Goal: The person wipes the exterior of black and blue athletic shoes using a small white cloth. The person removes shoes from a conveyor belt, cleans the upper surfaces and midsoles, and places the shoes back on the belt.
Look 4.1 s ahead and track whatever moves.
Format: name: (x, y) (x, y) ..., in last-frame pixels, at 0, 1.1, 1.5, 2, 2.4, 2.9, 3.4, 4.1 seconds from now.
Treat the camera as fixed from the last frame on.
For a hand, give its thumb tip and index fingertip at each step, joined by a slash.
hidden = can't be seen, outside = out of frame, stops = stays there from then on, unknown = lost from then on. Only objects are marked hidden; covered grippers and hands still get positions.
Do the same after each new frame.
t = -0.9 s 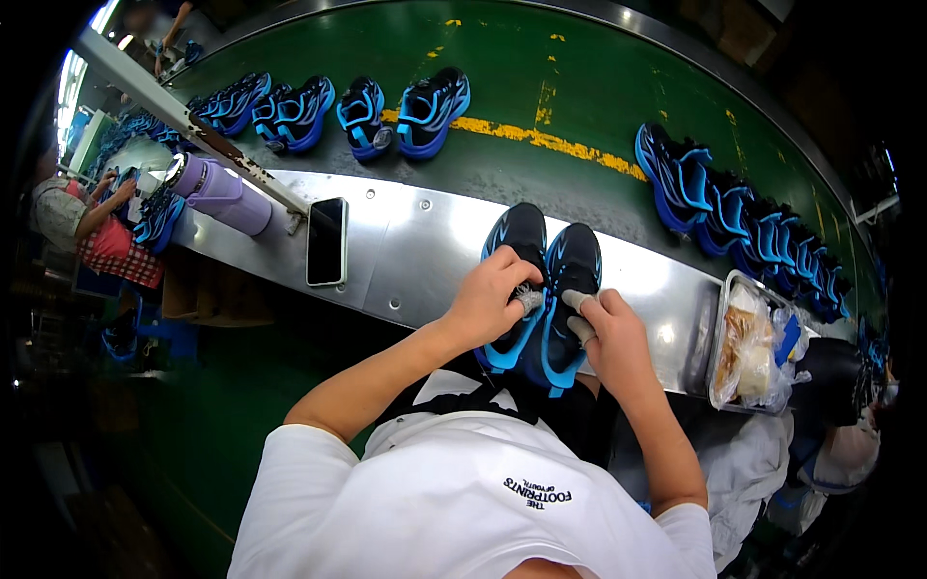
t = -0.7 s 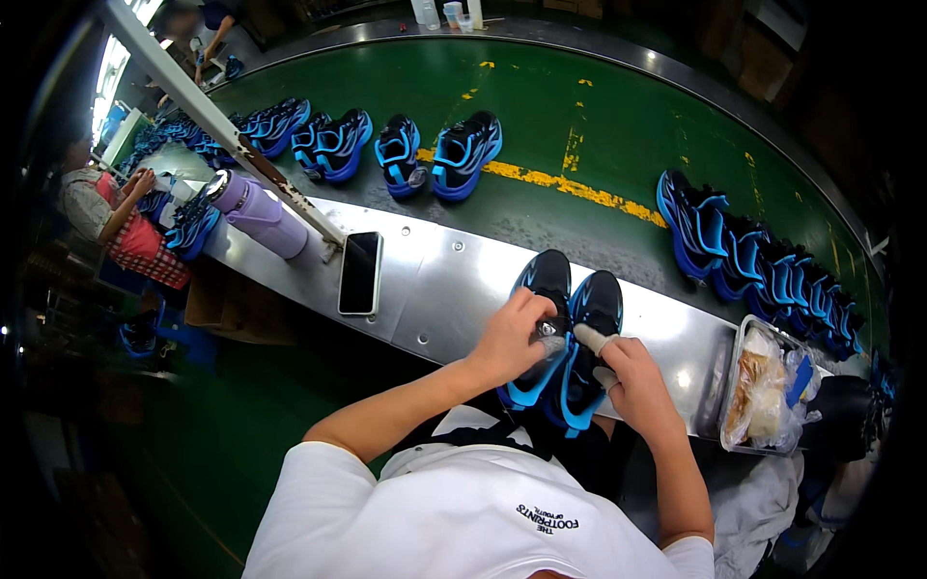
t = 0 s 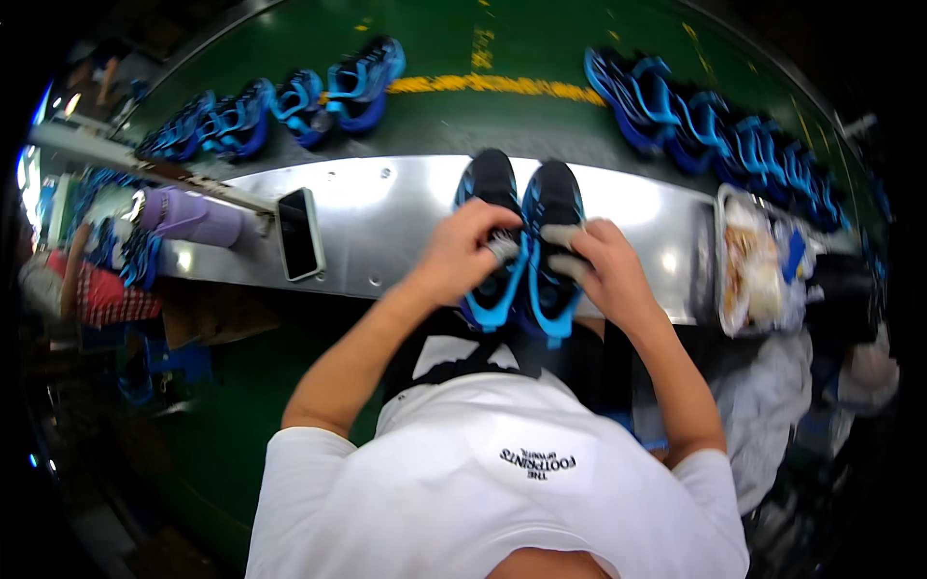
left hand: (507, 251)/(514, 226) (559, 293)/(572, 289) (561, 294)/(576, 287) (559, 287)/(573, 287) (560, 290)/(574, 290) (558, 291)/(571, 289) (557, 288)/(569, 291) (551, 266)/(540, 247)
right hand: (559, 269)/(553, 235) (566, 265)/(559, 224) (567, 273)/(556, 220) (563, 267)/(550, 218) (565, 270)/(550, 225) (563, 267)/(554, 221) (566, 273)/(549, 235) (542, 284)/(561, 217)

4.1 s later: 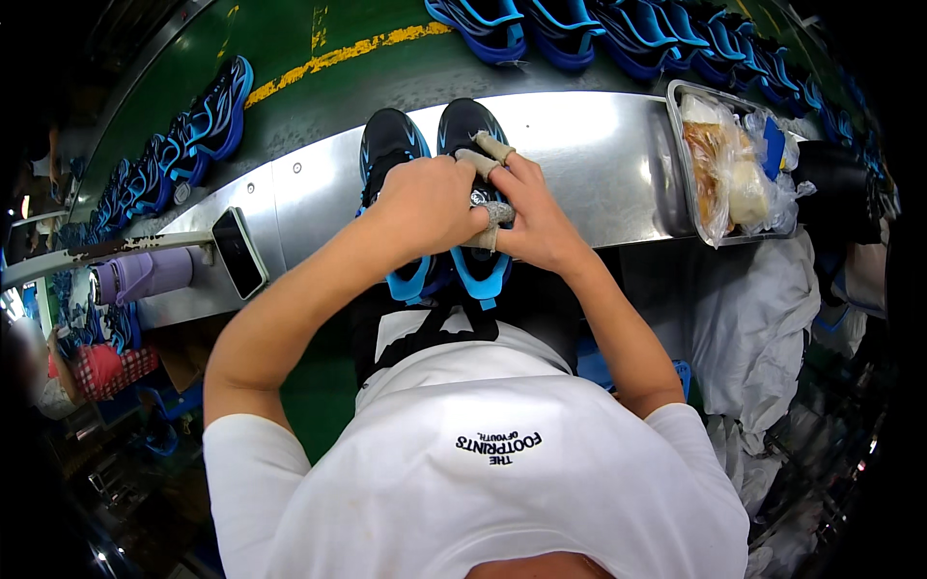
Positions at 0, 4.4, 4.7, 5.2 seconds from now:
black and blue athletic shoe: (397, 195) (303, 134) (246, 96) (246, 96)
black and blue athletic shoe: (477, 198) (368, 89) (287, 38) (287, 38)
black and blue athletic shoe: (481, 26) (481, 26) (481, 26) (419, 97)
black and blue athletic shoe: (559, 32) (559, 32) (559, 32) (497, 6)
left hand: (473, 213)/(458, 195) (385, 113)/(355, 107) (403, 29)/(395, 4) (481, 126)/(453, 117)

